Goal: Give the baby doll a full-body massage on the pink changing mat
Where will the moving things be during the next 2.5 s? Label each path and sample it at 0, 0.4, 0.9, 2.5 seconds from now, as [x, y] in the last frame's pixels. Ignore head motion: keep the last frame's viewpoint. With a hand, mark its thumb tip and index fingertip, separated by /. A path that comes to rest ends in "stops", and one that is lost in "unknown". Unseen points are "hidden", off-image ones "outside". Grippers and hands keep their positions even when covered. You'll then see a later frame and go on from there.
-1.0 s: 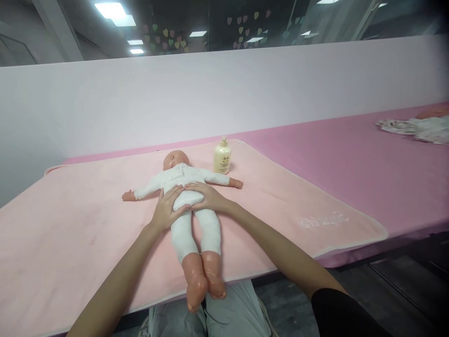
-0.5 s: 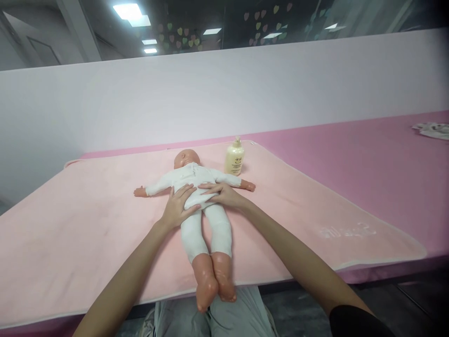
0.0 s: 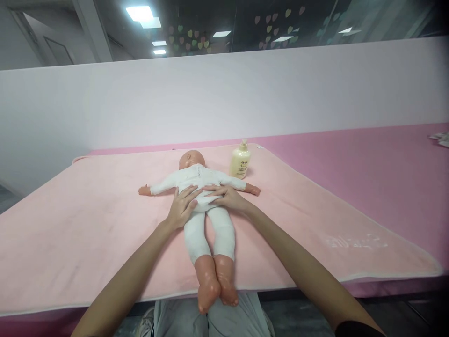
left hand: [198, 201]/[203, 190] [198, 201]/[204, 192] [181, 180]/[191, 179] [194, 182]/[194, 183]
right hand: [209, 202]/[204, 198] [210, 194]/[204, 190] [207, 194]/[206, 192] [202, 173]/[200, 167]

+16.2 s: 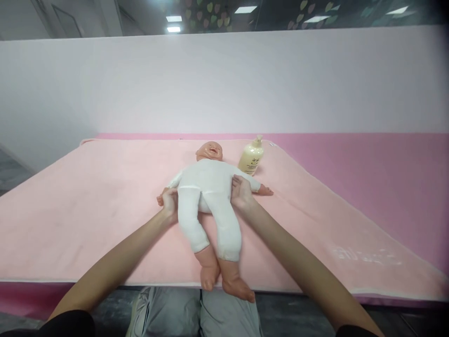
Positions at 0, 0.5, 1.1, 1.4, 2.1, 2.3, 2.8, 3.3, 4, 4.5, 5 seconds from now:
left hand: [182, 189]/[188, 185] [191, 190]/[186, 176] [190, 192]/[193, 184] [191, 185]/[192, 187] [195, 151]/[197, 144] [196, 147]/[196, 141] [197, 147]/[196, 143] [195, 145]/[197, 141] [195, 148]/[195, 144] [201, 147]/[195, 143] [192, 147]/[195, 144]

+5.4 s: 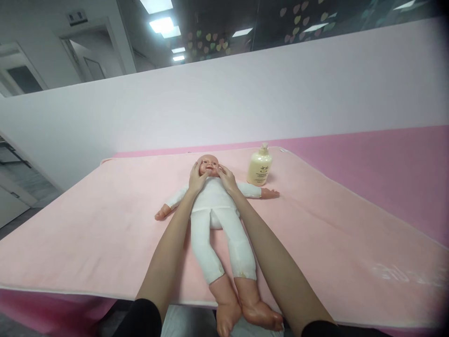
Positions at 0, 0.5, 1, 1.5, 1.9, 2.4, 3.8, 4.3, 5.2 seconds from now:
left hand: [210, 170]/[203, 159] [209, 173]/[201, 161] [204, 169]/[201, 161] [204, 170]/[200, 162] [209, 174]/[198, 162] [201, 169]/[199, 161] [208, 170]/[199, 160] [201, 165]/[199, 160] [251, 146]/[266, 151]
right hand: [215, 167]/[216, 164] [211, 172]/[216, 163] [214, 168]/[215, 163] [213, 170]/[214, 164] [211, 173]/[215, 164] [214, 171]/[215, 162] [214, 169]/[216, 165] [216, 167]/[214, 164] [275, 149]/[269, 137]

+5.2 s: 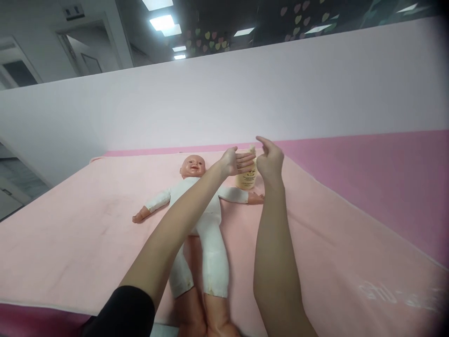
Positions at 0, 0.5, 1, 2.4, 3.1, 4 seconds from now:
left hand: [237, 148]/[252, 154] [242, 149]/[248, 159] [216, 209]/[217, 197] [180, 196]/[182, 184] [196, 212]/[210, 207] [179, 195]/[182, 183]
right hand: [261, 153]/[256, 139] [256, 157]/[249, 147] [257, 134]/[249, 127] [185, 200]/[192, 186] [206, 190]/[201, 183] [181, 210]/[176, 206]

